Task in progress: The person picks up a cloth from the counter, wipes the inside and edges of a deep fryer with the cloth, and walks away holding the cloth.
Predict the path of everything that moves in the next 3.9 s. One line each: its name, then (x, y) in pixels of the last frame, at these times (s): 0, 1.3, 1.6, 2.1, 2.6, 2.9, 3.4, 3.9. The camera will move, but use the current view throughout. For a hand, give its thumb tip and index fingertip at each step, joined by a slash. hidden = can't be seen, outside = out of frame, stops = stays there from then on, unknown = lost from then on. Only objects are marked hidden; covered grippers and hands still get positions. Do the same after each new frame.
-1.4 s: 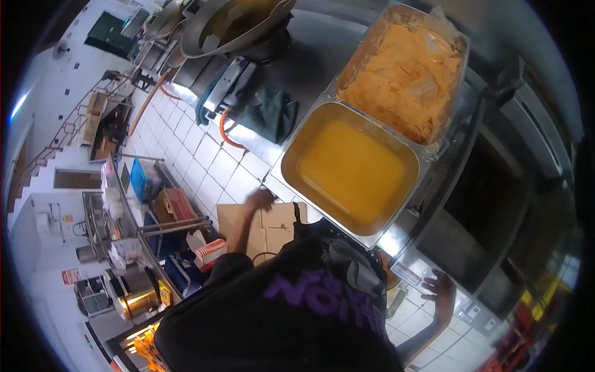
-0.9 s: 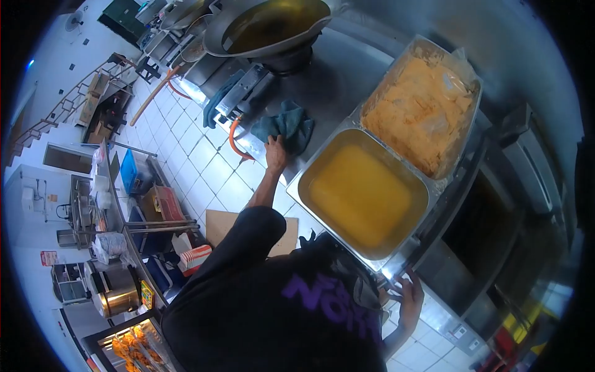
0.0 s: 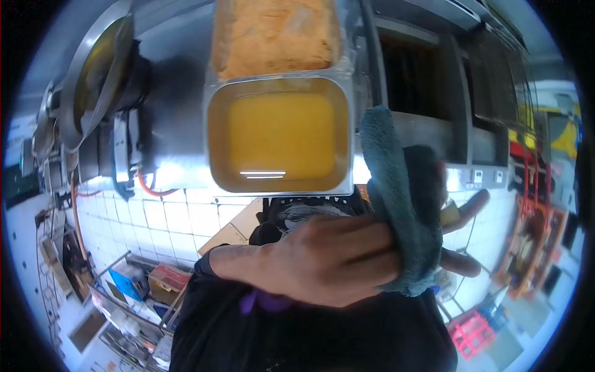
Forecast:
teal cleaning cloth: (405, 205) (403, 141) (441, 139) (396, 144) (430, 180) (457, 186) (398, 182) (400, 155)
left hand: (376, 282)/(396, 253) (373, 134)/(376, 118) (357, 135)/(357, 118) (381, 133)/(384, 117) (388, 126)/(391, 105) (355, 121)/(354, 105) (390, 144)/(394, 129) (385, 155)/(387, 136)
right hand: (359, 271)/(446, 256) (404, 140)/(402, 131) (443, 142)/(449, 134) (397, 150)/(391, 146) (427, 179)/(423, 178) (457, 188)/(457, 180) (397, 194)/(398, 176) (392, 151)/(389, 147)

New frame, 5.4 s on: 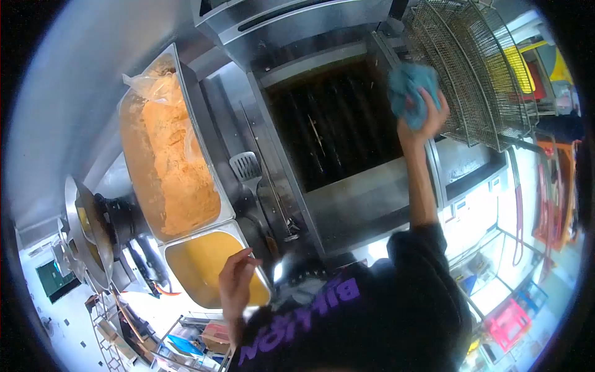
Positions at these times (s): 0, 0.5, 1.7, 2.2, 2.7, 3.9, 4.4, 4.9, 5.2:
teal cleaning cloth: (412, 91) (412, 277) (295, 109) (322, 160) (278, 84) (287, 131) (304, 172) (298, 153) (278, 107)
left hand: (251, 266)/(249, 251) (380, 285)/(375, 250) (278, 322)/(283, 320) (301, 273)/(297, 263) (302, 184)/(289, 176) (298, 188)/(286, 181) stops
right hand: (409, 99)/(420, 87) (437, 268)/(426, 250) (298, 117)/(295, 115) (334, 160)/(322, 150) (265, 91)/(277, 87) (284, 118)/(288, 124) (298, 158)/(307, 166) (289, 129)/(294, 131) (273, 93)/(276, 97)

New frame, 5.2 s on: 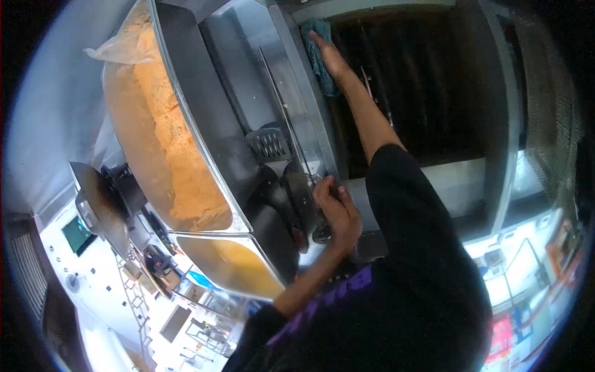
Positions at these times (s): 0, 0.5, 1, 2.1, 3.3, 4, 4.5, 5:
teal cleaning cloth: (319, 54) (314, 35) (314, 39) (345, 58) (425, 6) (474, 123) (466, 101) (477, 159)
right hand: (313, 36)/(317, 39) (320, 8)/(306, 9) (311, 32)/(313, 29) (368, 44)/(366, 34) (440, 5)/(447, 4) (466, 134)/(463, 120) (457, 90)/(456, 83) (472, 143)/(471, 129)

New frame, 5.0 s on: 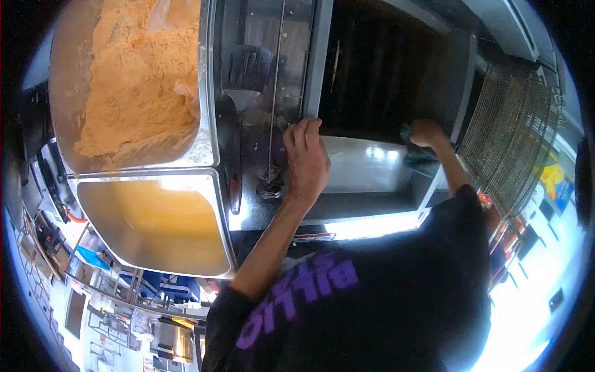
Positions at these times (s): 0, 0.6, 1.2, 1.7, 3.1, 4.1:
teal cleaning cloth: (416, 147) (340, 141) (383, 130) (385, 132) (352, 41) (374, 45)
right hand: (417, 133)/(416, 123) (342, 130)/(345, 126) (369, 125)/(369, 124) (376, 121)/(378, 113) (349, 21)/(346, 30) (376, 42)/(372, 28)

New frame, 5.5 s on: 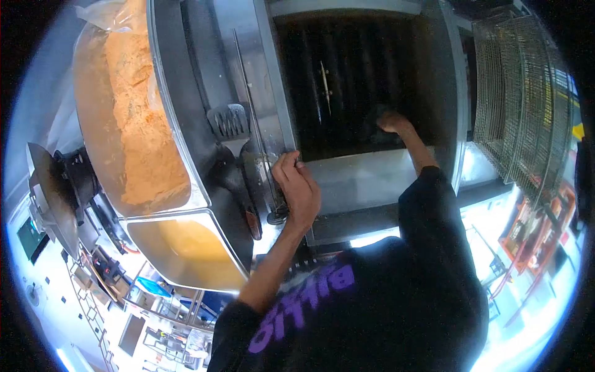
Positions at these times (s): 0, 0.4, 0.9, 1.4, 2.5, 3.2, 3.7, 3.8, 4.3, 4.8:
teal cleaning cloth: (381, 126) (385, 51) (390, 85) (404, 75) (405, 107) (387, 73) (407, 52) (397, 58) (383, 48) (384, 45)
right hand: (374, 121)/(380, 118) (390, 43)/(396, 21) (388, 86)/(398, 77) (405, 82)/(417, 70) (404, 112)/(401, 99) (380, 59)/(385, 54) (432, 65)/(431, 41) (420, 72)/(420, 52) (411, 44)/(420, 29) (382, 43)/(382, 31)

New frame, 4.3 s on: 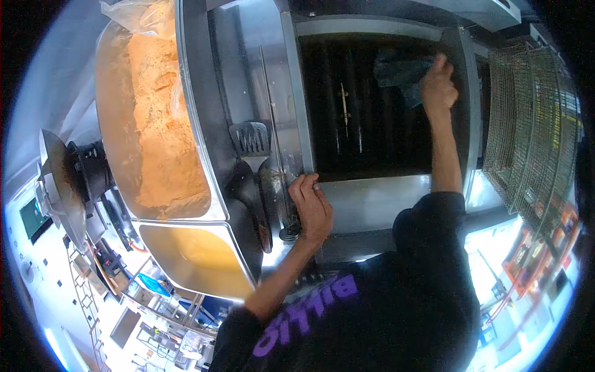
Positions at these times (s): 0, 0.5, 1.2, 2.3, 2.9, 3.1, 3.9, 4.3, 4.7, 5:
teal cleaning cloth: (403, 75) (402, 70) (413, 151) (413, 154) (349, 68) (362, 97) (366, 88) (368, 127) (363, 82) (369, 131)
right hand: (429, 72)/(439, 58) (400, 68)/(402, 55) (410, 151)/(412, 146) (404, 149)/(408, 146) (343, 68)/(346, 60) (345, 77)/(349, 76) (364, 80)/(361, 77) (362, 106)/(373, 100) (364, 72)/(365, 74) (363, 120)/(368, 114)

